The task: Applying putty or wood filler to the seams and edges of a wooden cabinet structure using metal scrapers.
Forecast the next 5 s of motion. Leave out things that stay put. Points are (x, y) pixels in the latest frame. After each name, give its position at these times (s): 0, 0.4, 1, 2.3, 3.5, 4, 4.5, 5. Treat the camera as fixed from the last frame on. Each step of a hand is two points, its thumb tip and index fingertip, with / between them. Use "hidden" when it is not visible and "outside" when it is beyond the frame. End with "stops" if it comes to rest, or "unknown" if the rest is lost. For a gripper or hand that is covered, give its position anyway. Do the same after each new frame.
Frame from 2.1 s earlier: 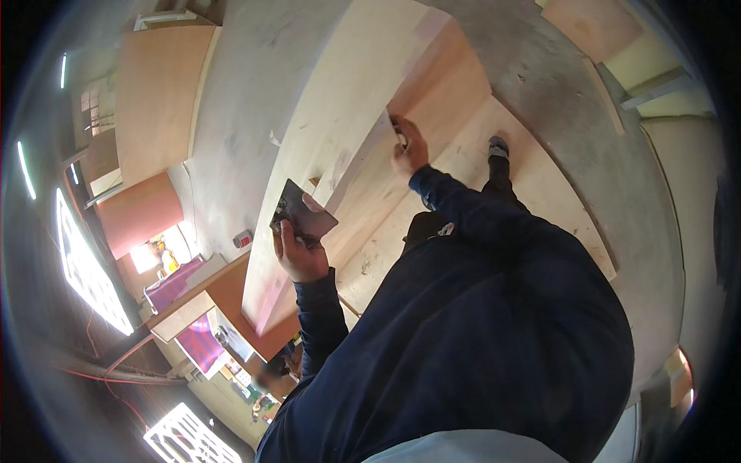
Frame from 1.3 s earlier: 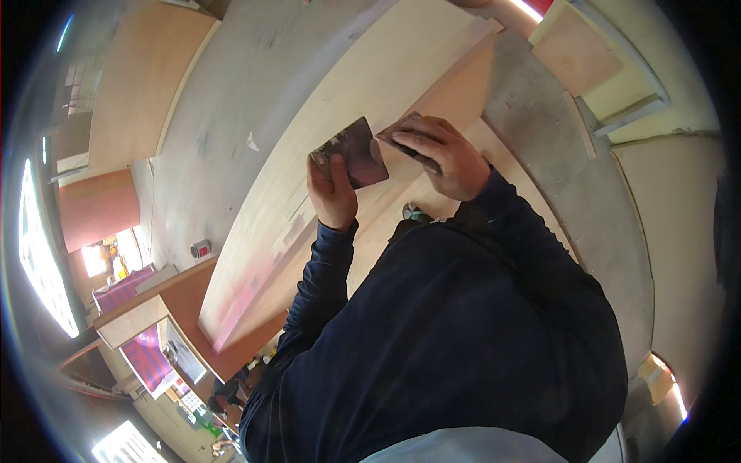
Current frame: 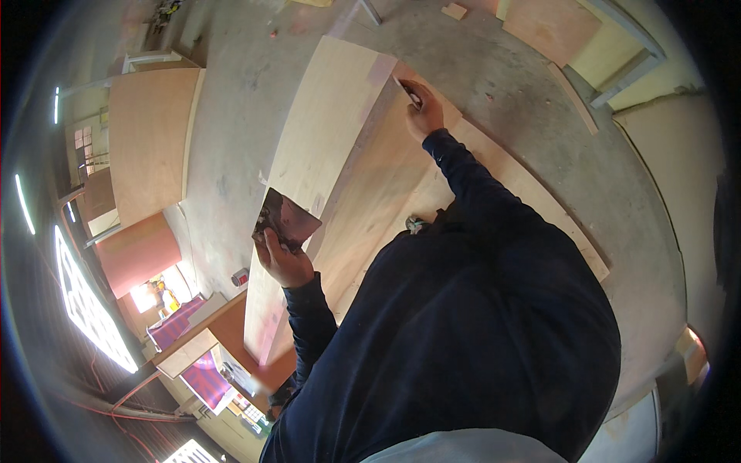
wide metal scraper: (286, 220) (290, 218) (296, 210) (291, 222) (293, 241) (292, 261) (288, 265) (293, 268)
small metal putty scraper: (410, 93) (394, 98) (377, 122) (381, 109) (359, 167) (358, 158) (416, 98) (388, 126)
left hand: (267, 231)/(264, 221) (270, 227)/(268, 216) (275, 217)/(272, 204) (275, 226)/(273, 214) (277, 245)/(275, 231) (276, 265)/(274, 254) (275, 270)/(272, 260) (277, 273)/(275, 262)
right hand: (415, 104)/(406, 79) (401, 110)/(395, 85) (390, 130)/(385, 110) (378, 122)/(384, 98) (370, 177)/(357, 157) (363, 167)/(359, 149) (415, 104)/(411, 83) (394, 135)/(381, 117)

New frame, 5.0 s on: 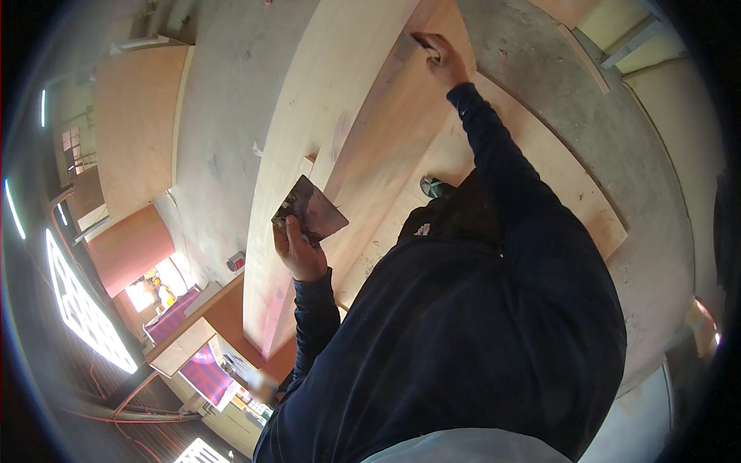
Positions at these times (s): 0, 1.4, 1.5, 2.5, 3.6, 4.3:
wide metal scraper: (310, 211) (301, 216) (301, 220) (304, 217) (288, 220) (268, 237)
small metal putty scraper: (424, 45) (391, 121) (386, 118) (356, 175) (397, 121) (408, 92)
left hand: (290, 218)/(286, 204) (282, 225)/(279, 211) (281, 229)/(278, 215) (286, 223)/(285, 213) (270, 221)/(273, 207) (246, 240)/(254, 228)
right hand: (430, 57)/(417, 35) (392, 135)/(394, 112) (385, 131)/(386, 107) (365, 196)/(350, 176) (396, 137)/(402, 117) (405, 106)/(404, 85)

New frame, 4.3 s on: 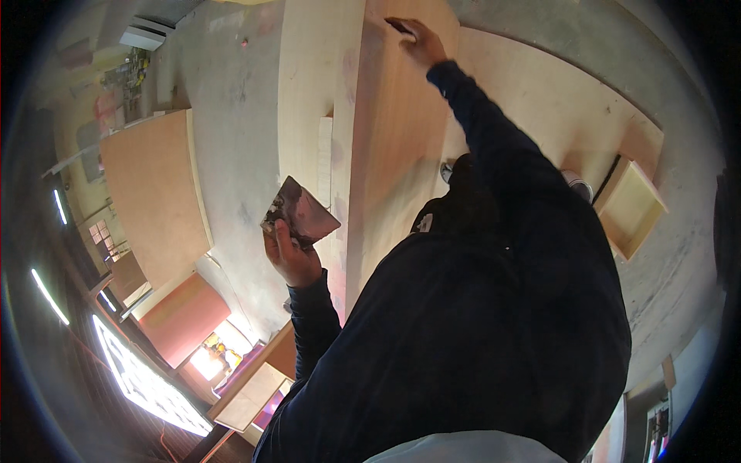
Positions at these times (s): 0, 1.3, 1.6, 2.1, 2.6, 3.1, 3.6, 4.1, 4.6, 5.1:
wide metal scraper: (301, 213) (305, 199) (308, 203) (307, 214) (297, 259) (298, 268) (299, 278) (294, 278) (297, 272) (300, 278)
small metal putty scraper: (398, 27) (376, 138) (378, 82) (381, 160) (385, 179) (384, 151) (377, 170) (394, 135) (387, 176) (395, 170)
left hand: (275, 221)/(282, 209) (281, 210)/(284, 199) (283, 212)/(285, 202) (285, 224)/(288, 214) (282, 270)/(282, 259) unknown
right hand: (401, 41)/(392, 21) (381, 141)/(363, 124) (393, 91)/(370, 73) (391, 168)/(368, 153) (393, 176)/(383, 161) (397, 158)/(377, 145) (385, 176)/(374, 161) (401, 145)/(387, 129) (394, 190)/(382, 172) (399, 178)/(387, 162)

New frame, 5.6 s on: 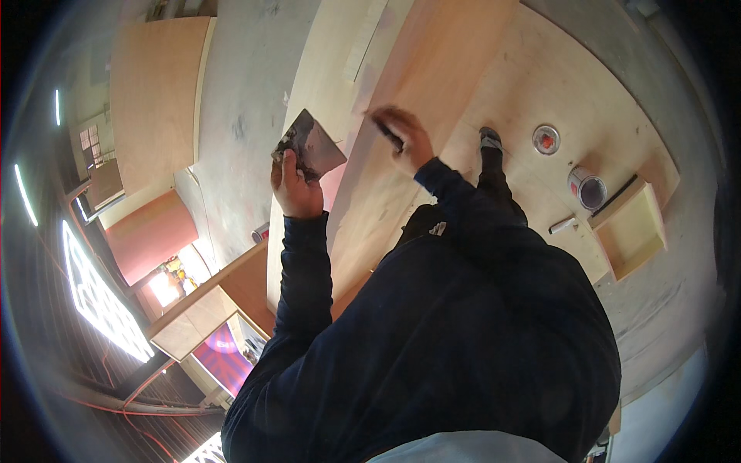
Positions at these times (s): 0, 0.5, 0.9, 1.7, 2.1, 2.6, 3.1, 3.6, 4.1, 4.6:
wide metal scraper: (310, 146) (324, 157) (322, 166) (313, 178) (290, 207) (328, 212) (320, 227) (315, 235) (314, 241) (313, 249)
small metal putty scraper: (386, 128) (373, 153) (381, 125) (345, 212) (380, 126) (395, 108) (376, 156) (382, 151) (347, 206) (338, 215)
left hand: (296, 155)/(294, 144) (304, 158)/(311, 146) (304, 166)/(310, 156) (300, 182)/(299, 172) (270, 211)/(271, 199) (308, 216)/(311, 207) (304, 232)/(304, 222) (298, 241)/(297, 230) (298, 247)/(297, 238) (297, 255)/(296, 245)
right hand: (394, 137)/(379, 114) (381, 150)/(372, 135) (392, 128)/(378, 112) (360, 211)/(338, 205) (385, 141)/(378, 121) (400, 120)/(391, 98) (379, 167)/(367, 149) (382, 161)/(374, 143) (359, 209)/(344, 194) (347, 219)/(336, 210)

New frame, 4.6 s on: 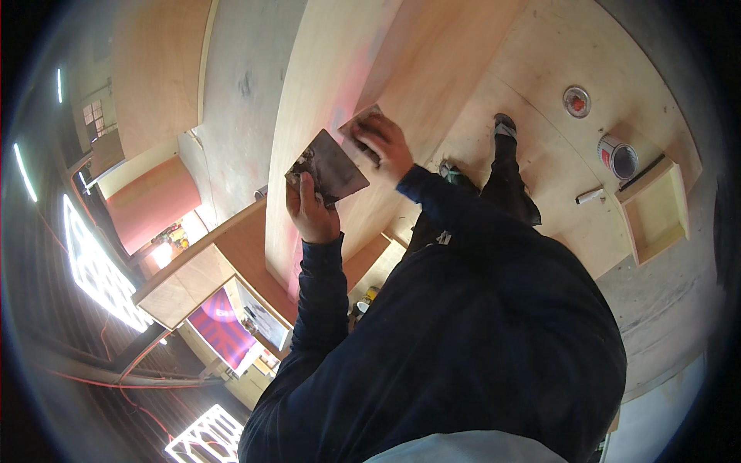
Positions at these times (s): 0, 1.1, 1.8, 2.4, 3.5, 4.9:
wide metal scraper: (328, 168) (311, 191) (307, 192) (307, 201) (322, 208) (292, 244)
small metal putty scraper: (361, 132) (349, 147) (371, 128) (342, 165) (329, 237) (356, 191)
left hand: (306, 174)/(306, 162) (292, 195)/(294, 184) (288, 195)/(292, 186) (288, 204)/(292, 194) (313, 211)/(316, 201) (278, 251)/(280, 245)
right hand: (371, 140)/(360, 122) (361, 151)/(351, 137) (384, 134)/(367, 113) (355, 165)/(343, 156) (339, 245)/(324, 237) (357, 189)/(344, 182)

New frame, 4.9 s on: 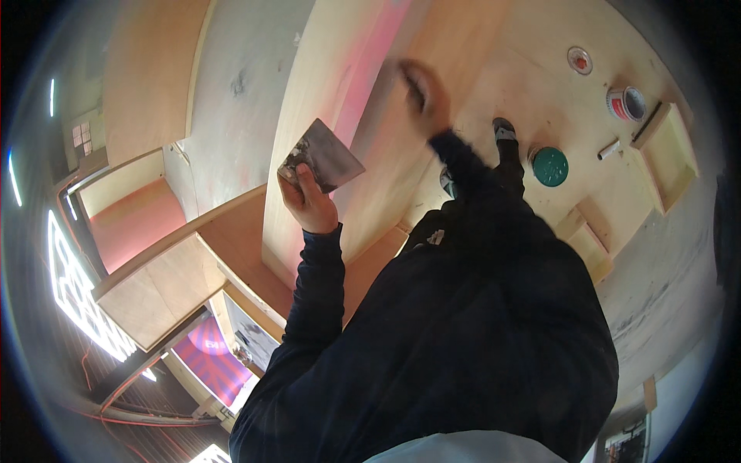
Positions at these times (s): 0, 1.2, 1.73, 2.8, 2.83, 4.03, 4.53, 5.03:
wide metal scraper: (323, 156) (317, 168) (330, 181) (339, 212) (340, 212) (340, 230) (354, 212) (360, 222)
small metal putty scraper: (413, 88) (419, 93) (374, 118) (390, 96) (380, 114) (380, 126) (379, 216) (390, 207)
left hand: (301, 166)/(304, 161) (295, 173)/(298, 165) (308, 187)/(309, 181) (321, 218)/(319, 208) (322, 218)/(320, 208) (321, 239)/(318, 229) (341, 219)/(341, 206) (346, 226)/(338, 220)
right hand: (411, 90)/(402, 69) (417, 102)/(414, 79) (390, 128)/(374, 102) (398, 95)/(390, 67) (388, 118)/(381, 91) (387, 134)/(373, 113) (398, 218)/(373, 205) (418, 217)/(383, 215)

